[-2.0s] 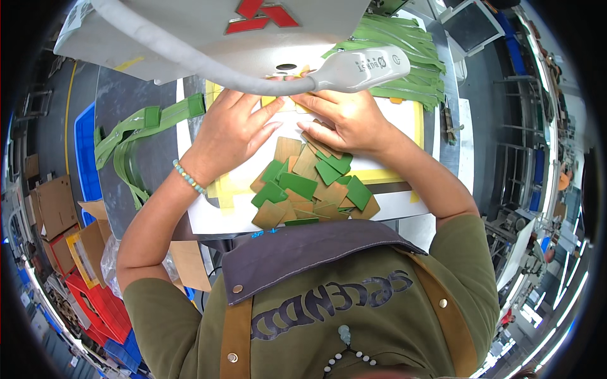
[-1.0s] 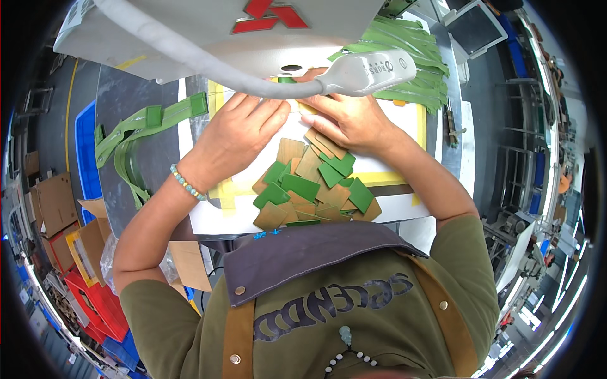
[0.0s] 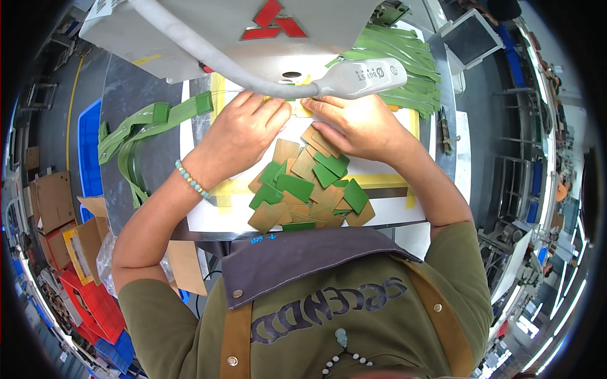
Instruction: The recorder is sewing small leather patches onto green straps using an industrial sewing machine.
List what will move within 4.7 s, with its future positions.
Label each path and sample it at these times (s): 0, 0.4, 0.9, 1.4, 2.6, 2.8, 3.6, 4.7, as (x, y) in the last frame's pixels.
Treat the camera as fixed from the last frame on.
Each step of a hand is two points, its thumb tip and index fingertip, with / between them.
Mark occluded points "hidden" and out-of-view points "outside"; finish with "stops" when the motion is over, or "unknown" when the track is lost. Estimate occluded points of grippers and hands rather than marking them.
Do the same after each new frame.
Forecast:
green zipper strap with end patch: (288, 91) (289, 97) hidden hidden (289, 156) (285, 150) (149, 128) (138, 160)
pile of green and tan leather patches: (308, 187) (308, 187) (308, 187) (308, 187) (308, 187) (308, 187) (308, 187) (317, 176)
left hand: (278, 127)/(284, 109) (277, 129)/(282, 110) (267, 121)/(270, 96) (236, 110)/(240, 95) (265, 141)/(281, 98) (259, 138)/(270, 97) (130, 103)/(155, 97) (295, 195)/(293, 131)
right hand: (322, 127)/(312, 106) (318, 125)/(310, 105) (311, 110)/(312, 97) (313, 109)/(310, 92) (319, 176)/(319, 170) (323, 170)/(319, 163) (364, 227)/(344, 202) (336, 201)/(312, 154)

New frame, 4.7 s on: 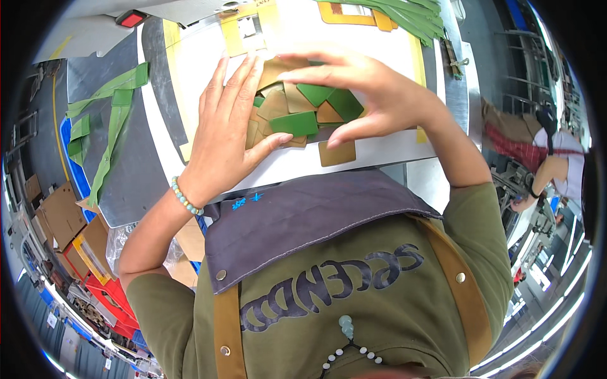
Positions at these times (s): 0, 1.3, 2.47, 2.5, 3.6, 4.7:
pile of green and tan leather patches: (302, 109) (290, 126) (291, 116) stops
green and tan leather patch: hidden (273, 67) (248, 32) (247, 32) (258, 39) (245, 35)
left hand: (282, 137)/(262, 61) (280, 110)/(280, 63) (221, 56)/(231, 42) (220, 56)/(230, 42) (230, 49)/(235, 42) (232, 45)/(243, 30)
right hand: (329, 136)/(286, 81) (309, 84)/(298, 72) (292, 39)/(279, 29) (294, 39)/(279, 28) (268, 57)/(262, 30) (256, 50)/(254, 40)

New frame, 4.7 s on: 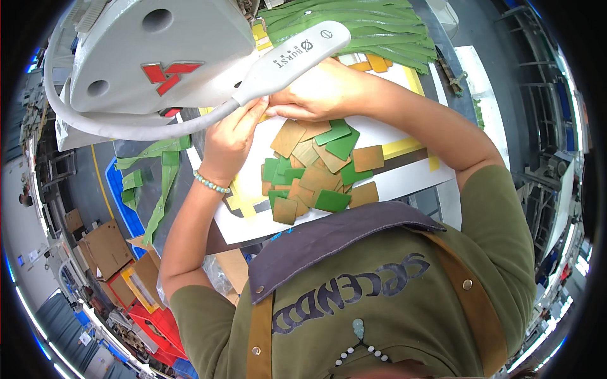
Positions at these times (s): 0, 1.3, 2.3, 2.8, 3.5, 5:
green and tan leather patch: (267, 103) (256, 94) (269, 91) (271, 96) (273, 99) (265, 103)
green zipper strap: hidden hidden (307, 80) (289, 82) (274, 94) hidden
left hand: (258, 113)/(264, 100) (254, 121)/(278, 95) (253, 121)/(265, 101) (255, 118)/(262, 102) (261, 128)/(265, 102) (259, 125)/(258, 101)
right hand: (278, 116)/(275, 105) (317, 57)/(311, 32) (317, 82)/(306, 74) (304, 100)/(287, 92) (302, 116)/(283, 101) (292, 103)/(276, 98)

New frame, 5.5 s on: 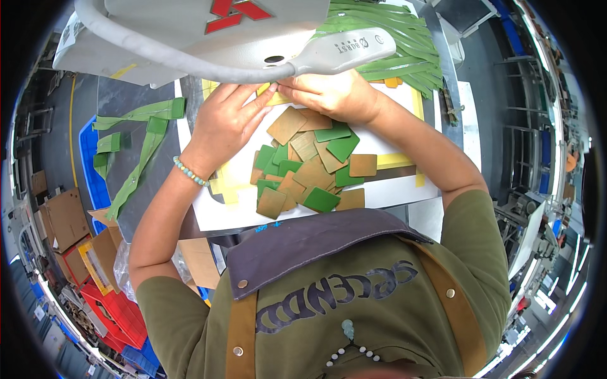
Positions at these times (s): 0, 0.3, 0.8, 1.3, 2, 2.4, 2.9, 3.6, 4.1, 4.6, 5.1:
green and tan leather patch: (274, 87) (276, 87) (284, 84) (281, 85) (275, 74) (277, 74) (277, 74) (281, 82) (278, 81) (276, 79) (274, 77)
left hand: (265, 110)/(274, 87) (259, 113)/(271, 89) (262, 109)/(271, 90) (269, 109)/(273, 90) (259, 111)/(275, 93) (261, 109)/(278, 92) (260, 106)/(278, 89) (260, 109)/(275, 90) (255, 98)/(267, 81) (229, 112)/(235, 96) (244, 107)/(249, 80)
right hand: (297, 96)/(288, 90) (303, 94)/(289, 87) (322, 92)/(306, 79) (300, 103)/(288, 90) (303, 106)/(292, 91) (317, 106)/(303, 90) (317, 106)/(305, 87) (320, 108)/(307, 88) (314, 98)/(305, 79) (307, 98)/(298, 79) (312, 72)/(310, 61)

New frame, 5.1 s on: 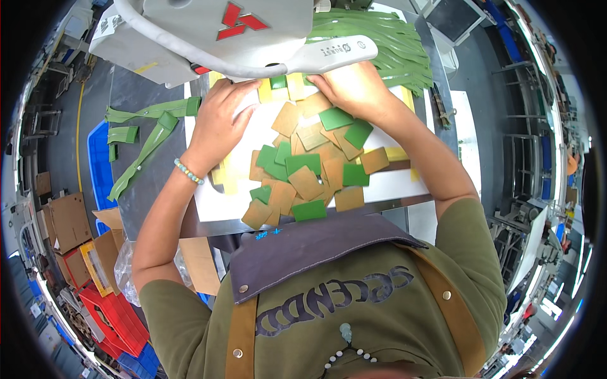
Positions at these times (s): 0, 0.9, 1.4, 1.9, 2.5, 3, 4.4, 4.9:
green and tan leather patch: (278, 81) (215, 101) (251, 104) (251, 88) (189, 98) (199, 95) stops
green zipper strap: hidden (163, 129) (169, 132) (168, 126) (146, 131) (142, 124) stops
left hand: (251, 110)/(255, 85) (178, 101)/(216, 93) (210, 99)/(245, 99) (208, 89)/(243, 85) (147, 108)/(172, 99) (246, 211)/(194, 164) (265, 134)/(270, 111) (278, 142)/(278, 121)
right hand: (312, 78)/(311, 69) (330, 140)/(312, 118) (302, 106)/(298, 100) (291, 74)/(286, 70) (310, 104)/(312, 92) (362, 212)/(343, 153) (304, 138)/(291, 122) (296, 130)/(293, 122)

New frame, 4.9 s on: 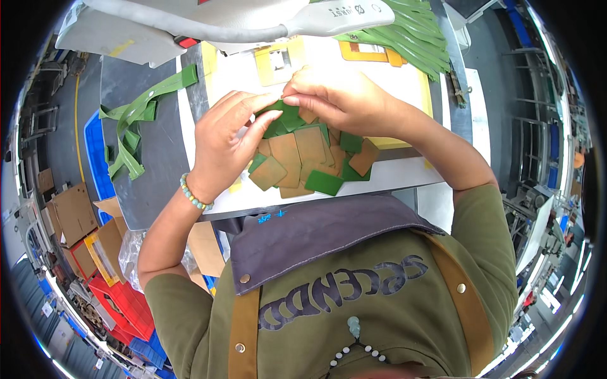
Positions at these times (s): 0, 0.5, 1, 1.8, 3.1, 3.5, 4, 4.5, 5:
green and tan leather patch: (272, 94) (254, 80) (260, 64) (278, 61) (269, 69) (273, 67) (272, 61) (276, 59) (277, 59)
left hand: (275, 122)/(275, 98) (236, 97)/(245, 88) (247, 91)/(259, 73) (264, 82)/(275, 67) (250, 80)/(266, 62) (259, 76)/(272, 59) (251, 78)/(265, 65) (254, 78)/(264, 66) (256, 80)/(267, 67)
right hand: (296, 107)/(292, 99) (304, 82)/(314, 76) (302, 80)/(296, 71) (306, 82)/(297, 70) (296, 92)/(283, 69) (281, 98)/(285, 71) (299, 60)/(298, 49) (351, 18)/(347, 8) (359, 12)/(354, 8)

